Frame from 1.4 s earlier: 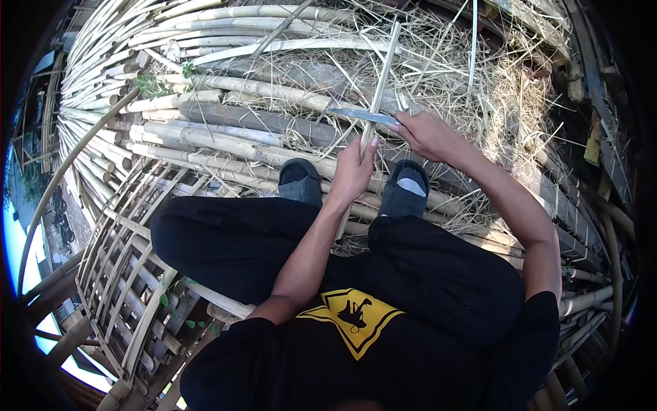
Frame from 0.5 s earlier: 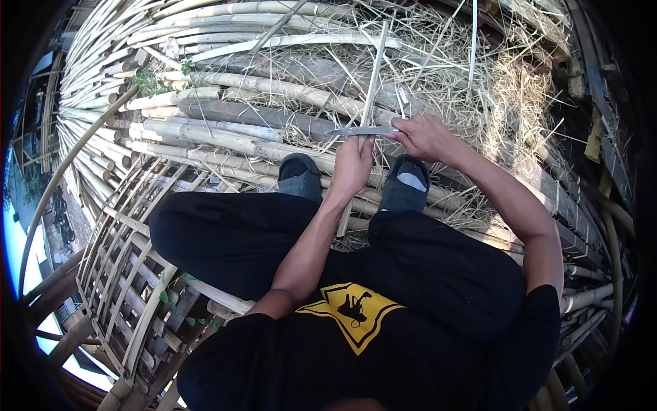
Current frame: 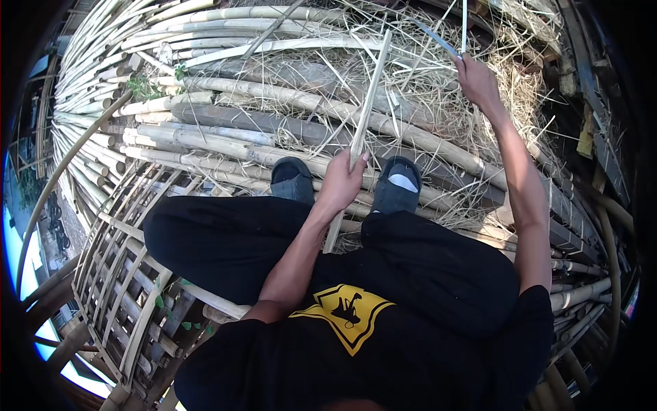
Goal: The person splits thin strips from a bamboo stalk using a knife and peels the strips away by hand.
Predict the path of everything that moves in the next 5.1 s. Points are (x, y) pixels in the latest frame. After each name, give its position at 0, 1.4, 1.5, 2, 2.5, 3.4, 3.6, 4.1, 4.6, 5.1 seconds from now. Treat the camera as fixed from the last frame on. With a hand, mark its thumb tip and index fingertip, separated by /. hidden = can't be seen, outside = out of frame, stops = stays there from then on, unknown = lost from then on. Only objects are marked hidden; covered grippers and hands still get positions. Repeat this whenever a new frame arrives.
flat split bamboo piece: (358, 140) (366, 128) (364, 127) (353, 145) (355, 132) (368, 127) (369, 128) (373, 134) (374, 133) (370, 139)
knife with black handle: (446, 45) (381, 119) (379, 117) (502, 32) (377, 117) (540, 51) (477, 56) (401, 97) (410, 91) (409, 92)
left hand: (369, 153)/(364, 159) (373, 139)/(364, 141) (370, 138)/(364, 138) (359, 160)/(353, 165) (374, 144)/(367, 152) (380, 154)/(374, 157) (380, 152)/(371, 155) (383, 153)/(372, 161) stops
right hand: (454, 56)/(461, 65) (393, 122)/(408, 118) (392, 120)/(408, 114) (504, 43)/(505, 53) (399, 126)/(406, 128) (535, 56)/(530, 70) (465, 65)/(466, 85) (419, 111)/(424, 113) (422, 96)/(436, 94) (419, 96)/(433, 90)

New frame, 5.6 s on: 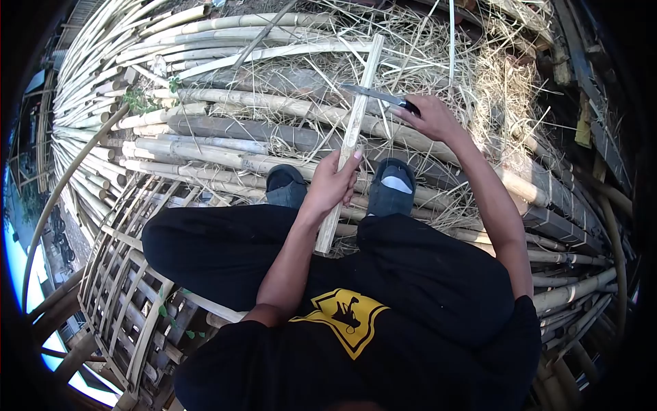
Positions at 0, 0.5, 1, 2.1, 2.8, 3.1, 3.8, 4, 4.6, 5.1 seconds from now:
flat split bamboo piece: (350, 142) (354, 149) (360, 150) (357, 148) (354, 155) (330, 146) (343, 133) (345, 136) (345, 135) (337, 120)
knife with black handle: (383, 98) (378, 110) (385, 99) (379, 108) (375, 104) (514, 36) (364, 98) (368, 91) (370, 87) (434, 47)
left hand: (364, 155)/(360, 166) (362, 150)/(366, 160) (369, 153)/(372, 162) (365, 147)/(368, 156) (367, 145)/(365, 153) (341, 154)/(343, 162) (357, 138)/(356, 147) (360, 139)/(356, 147) (357, 139)/(358, 142) (347, 134)/(349, 140)
right hand: (399, 109)/(414, 109) (376, 137)/(395, 149) (378, 116)/(381, 131) (391, 117)/(398, 118) (387, 107)/(392, 105) (507, 50)/(510, 64) (385, 105)/(390, 107) (386, 99)/(394, 101) (388, 92)/(395, 91) (414, 65)/(445, 86)

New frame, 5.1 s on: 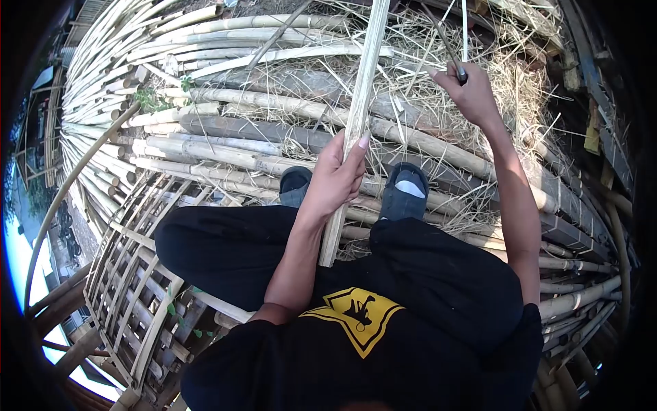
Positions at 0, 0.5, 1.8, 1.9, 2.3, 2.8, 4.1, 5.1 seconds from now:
flat split bamboo piece: (356, 124) (362, 135) (368, 129) (368, 135) (372, 143) (368, 131) (373, 130) (363, 140)
knife with black handle: (451, 53) (412, 66) (407, 90) (380, 113) (483, 46) (380, 117) (467, 73) (440, 68)
left hand: (365, 139)/(367, 145) (371, 146)/(370, 158) (379, 147)/(376, 153) (382, 150)/(380, 155) (376, 165)/(378, 170) (377, 150)/(375, 159) (384, 148)/(381, 149) (376, 149)/(378, 137)
right hand: (431, 72)/(461, 93) (431, 78)/(438, 83) (419, 106)/(432, 120) (395, 124)/(407, 131) (478, 64)/(477, 78) (396, 127)/(403, 131) (463, 92)/(469, 110) (443, 81)/(452, 99)

